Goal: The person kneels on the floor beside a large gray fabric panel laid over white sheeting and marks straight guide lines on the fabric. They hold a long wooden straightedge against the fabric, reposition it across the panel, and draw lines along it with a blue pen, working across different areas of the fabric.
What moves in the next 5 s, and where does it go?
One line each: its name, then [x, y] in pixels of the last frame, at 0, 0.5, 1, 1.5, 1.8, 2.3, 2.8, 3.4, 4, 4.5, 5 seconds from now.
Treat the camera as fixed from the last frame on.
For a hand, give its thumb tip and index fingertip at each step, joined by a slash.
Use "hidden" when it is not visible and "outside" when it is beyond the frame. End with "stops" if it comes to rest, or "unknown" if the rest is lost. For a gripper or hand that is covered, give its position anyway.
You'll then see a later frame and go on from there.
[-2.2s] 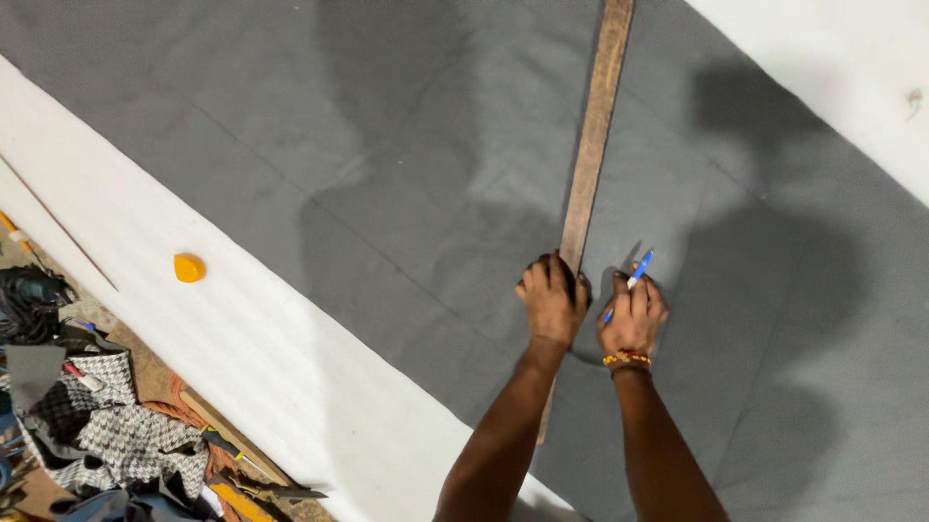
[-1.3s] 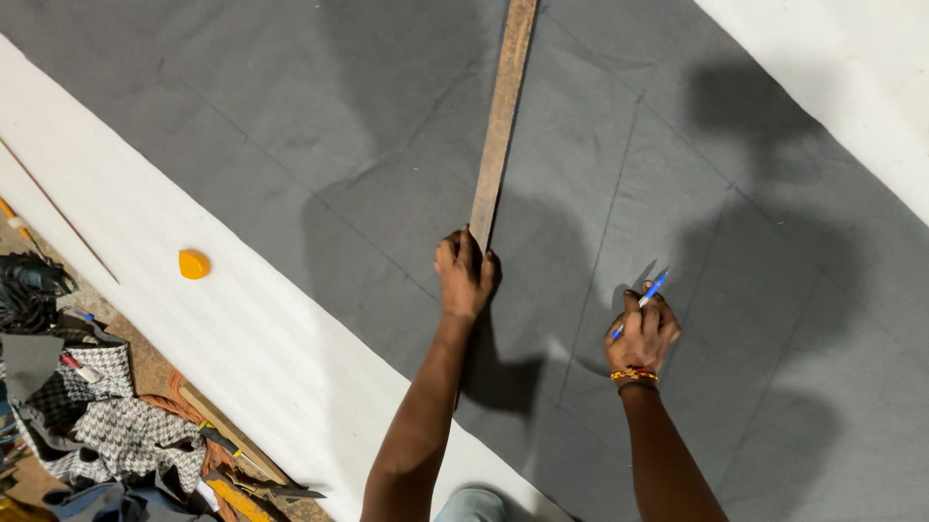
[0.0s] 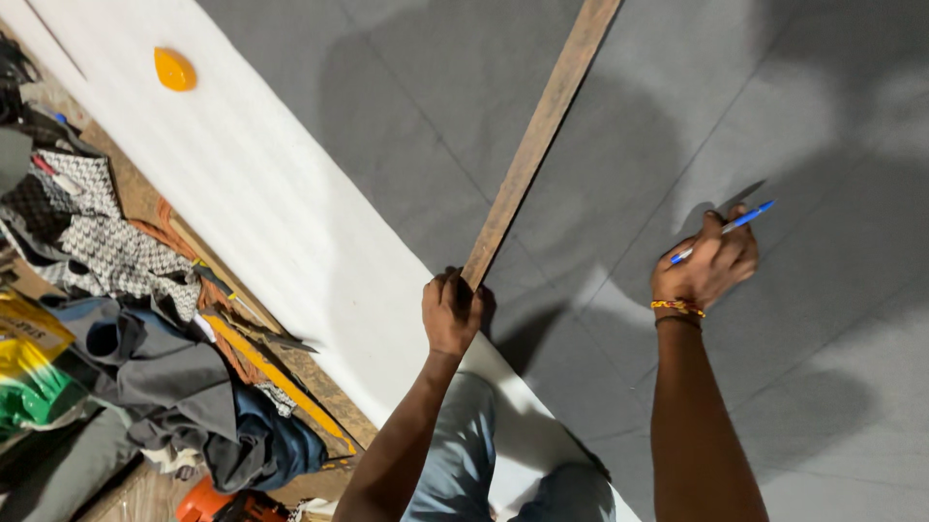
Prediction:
long wooden straightedge: [549, 119] [556, 137] [545, 153] [547, 147] [582, 68] [585, 75] outside outside [564, 92] [539, 144] [525, 153]
blue pen: [723, 232] [726, 231] [731, 231] [729, 231] [720, 228] [722, 237] [706, 235] [699, 232] [711, 238] [729, 225] [741, 203]
left hand: [479, 295]/[459, 269] [495, 296]/[475, 273] [489, 295]/[469, 273] [493, 292]/[471, 269] [488, 216]/[468, 185] [433, 40]/outside [632, 2]/outside outside [554, 129]/[582, 40] [489, 302]/[465, 269] [478, 299]/[457, 274]
right hand: [703, 230]/[710, 213] [705, 231]/[711, 214] [705, 232]/[716, 215] [707, 228]/[714, 213] [701, 232]/[711, 210] [697, 241]/[709, 220] [684, 241]/[699, 217] [680, 238]/[688, 215] [694, 242]/[700, 222] [700, 234]/[711, 214] [712, 225]/[724, 200]

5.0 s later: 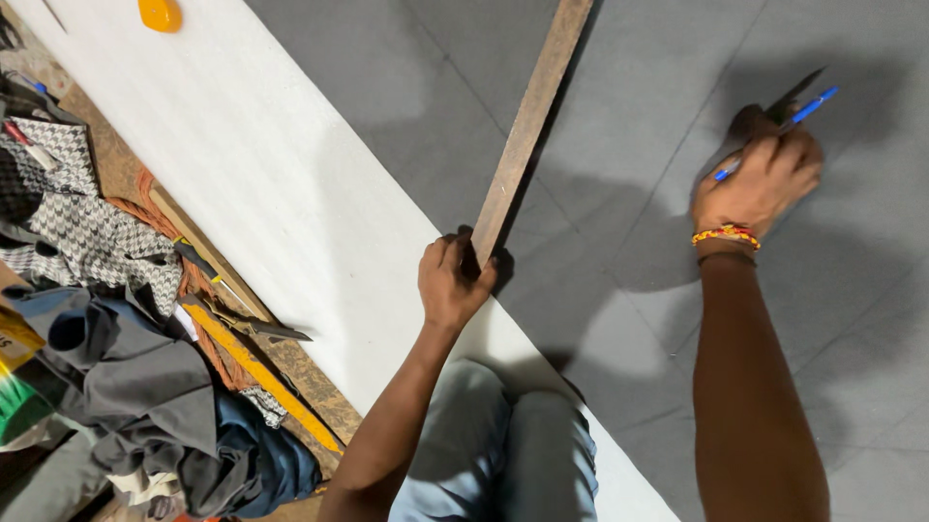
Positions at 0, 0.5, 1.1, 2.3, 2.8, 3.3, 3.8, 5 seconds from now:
long wooden straightedge: [534, 109] [544, 114] [565, 73] outside outside outside [597, 32] [608, 23]
blue pen: [777, 133] [784, 125] [782, 133] [751, 164] outside outside [538, 230] [543, 230]
left hand: [490, 263]/[465, 236] [502, 254]/[479, 228] [514, 238]/[486, 198] outside outside [604, 2]/outside [600, 13]/outside [600, 24]/outside
right hand: [745, 165]/[758, 132] [752, 160]/[766, 123] [751, 164]/[763, 128] [728, 175]/[736, 147] outside outside [534, 228]/[539, 203] [552, 209]/[555, 191]

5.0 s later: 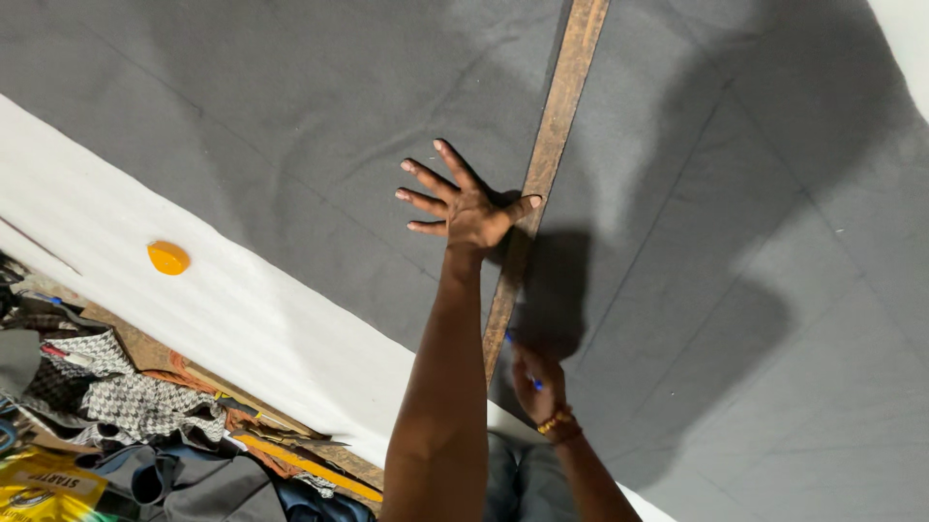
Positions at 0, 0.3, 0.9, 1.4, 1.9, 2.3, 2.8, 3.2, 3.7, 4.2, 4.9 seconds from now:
long wooden straightedge: [546, 162] [552, 127] [561, 120] [502, 123] [436, 80] [442, 75] [441, 97] [439, 157] [426, 177] [434, 175] [447, 73]
blue pen: [524, 362] [616, 205] [612, 172] [619, 170] [616, 168] [618, 170] [622, 170] [626, 170] [629, 163] [631, 163] [618, 164]
left hand: [541, 197]/[433, 152] [539, 192]/[431, 141] [544, 241]/[484, 196] [481, 260]/[454, 242] [440, 205]/[408, 174] [444, 194]/[414, 160] [454, 209]/[405, 168] [428, 318]/[398, 298] [417, 322]/[393, 301] [427, 319]/[403, 298] [423, 300]/[396, 283]
right hand: [528, 342]/[528, 326] [590, 215]/[600, 191] [596, 183]/[598, 155] [604, 175]/[606, 151] [602, 179]/[602, 152] [604, 181]/[603, 155] [608, 175]/[609, 152] [609, 178]/[610, 156] [615, 177]/[609, 157] [610, 174]/[611, 154] [604, 173]/[604, 152]

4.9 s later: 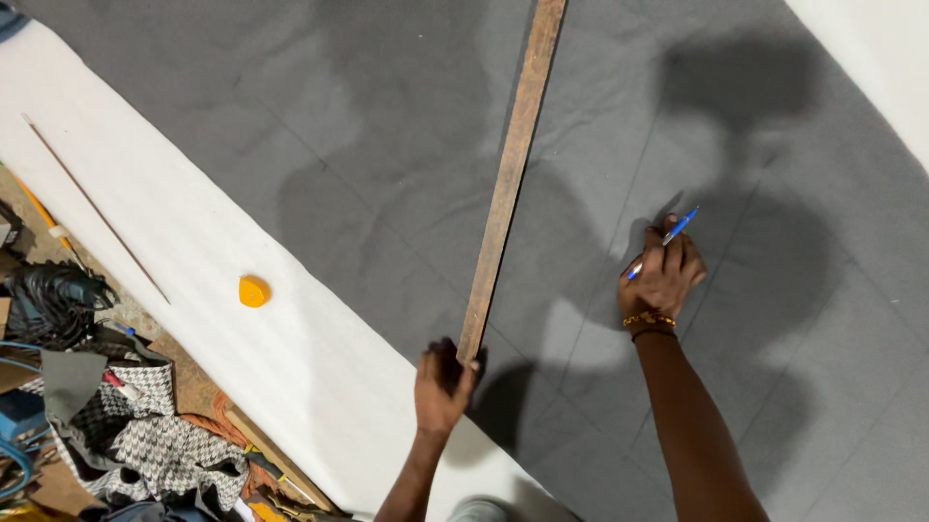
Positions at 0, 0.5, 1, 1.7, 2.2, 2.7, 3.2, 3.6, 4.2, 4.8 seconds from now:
long wooden straightedge: [514, 162] [514, 154] [523, 141] [521, 178] [520, 178] [519, 183] [514, 194] [519, 159] [527, 123] [441, 120]
blue pen: [663, 242] [661, 246] [645, 129] [557, 175] [533, 255] [537, 319] [542, 380] [646, 277] [644, 265] [642, 266]
left hand: [473, 359]/[448, 341] [515, 178]/[417, 138] [516, 189]/[420, 150] [522, 194]/[422, 153] [518, 197]/[419, 154] [519, 200]/[421, 156] [518, 199]/[419, 152] [517, 187]/[419, 148] [517, 190]/[445, 152] [452, 169]/[437, 137]
right hand: [650, 250]/[651, 230] [649, 255]/[648, 234] [636, 135]/[646, 106] [553, 171]/[553, 161] [517, 255]/[523, 268] unknown

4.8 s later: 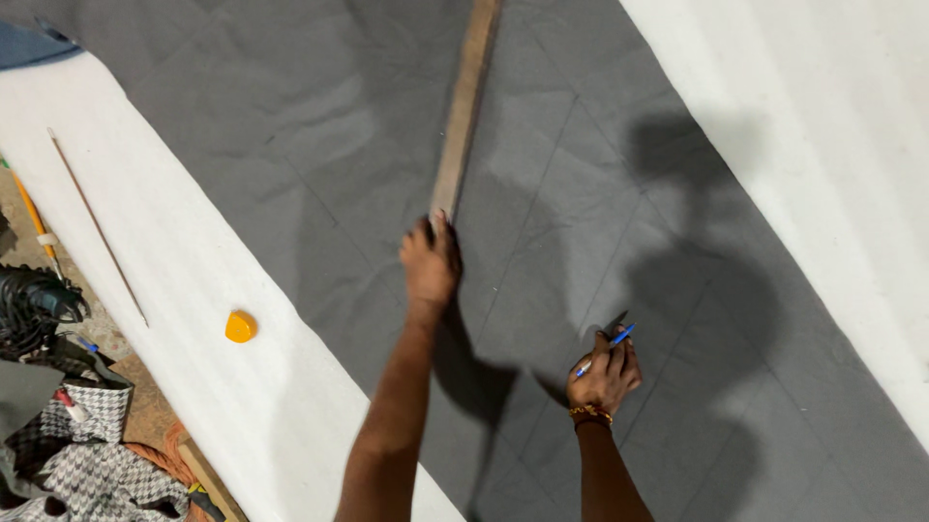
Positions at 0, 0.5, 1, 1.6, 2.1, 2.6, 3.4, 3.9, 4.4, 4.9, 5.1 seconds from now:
long wooden straightedge: [446, 196] [400, 200] [377, 201] [430, 184] [438, 183] [437, 185] [436, 188] [437, 190] [441, 186] stops
left hand: [449, 239]/[440, 210] [423, 269]/[376, 242] [355, 335]/[332, 323] [388, 354]/[369, 342] [392, 344]/[374, 330] stops
right hand: [594, 352]/[601, 332] [598, 350]/[603, 332] [603, 348]/[611, 332] [604, 347]/[613, 326] [613, 349]/[616, 330] stops

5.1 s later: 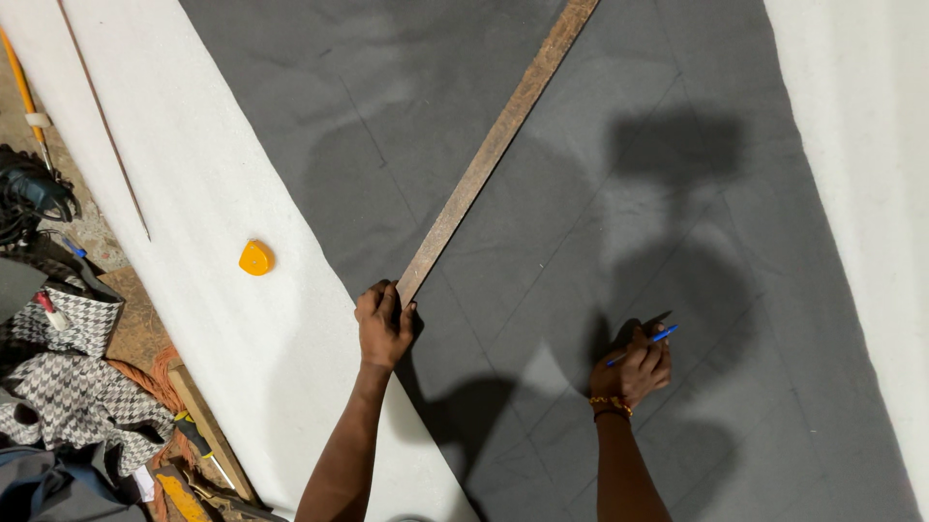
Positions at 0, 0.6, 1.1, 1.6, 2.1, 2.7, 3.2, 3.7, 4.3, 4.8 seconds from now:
long wooden straightedge: [495, 145] [485, 175] [480, 183] [471, 200] [481, 190] [529, 96] [527, 84] [518, 105] [524, 98] [529, 90]
blue pen: [643, 345] [654, 347] [659, 347] [673, 349] [668, 347] [641, 349] [629, 356] [634, 354] [645, 349] [612, 17]
left hand: [412, 306]/[396, 283] [414, 309]/[398, 284] [417, 307]/[400, 283] [417, 309]/[399, 283] [424, 310]/[403, 286] [518, 166]/[514, 119] [497, 177]/[498, 136] [488, 204]/[486, 162] stops
right hand: [637, 345]/[641, 331] [643, 347]/[652, 334] [651, 348]/[657, 335] [660, 344]/[667, 334] [650, 339]/[664, 337] [628, 350]/[643, 333] [611, 346]/[622, 337] [642, 330]/[632, 330] [625, 336]/[637, 327] [606, 18]/outside

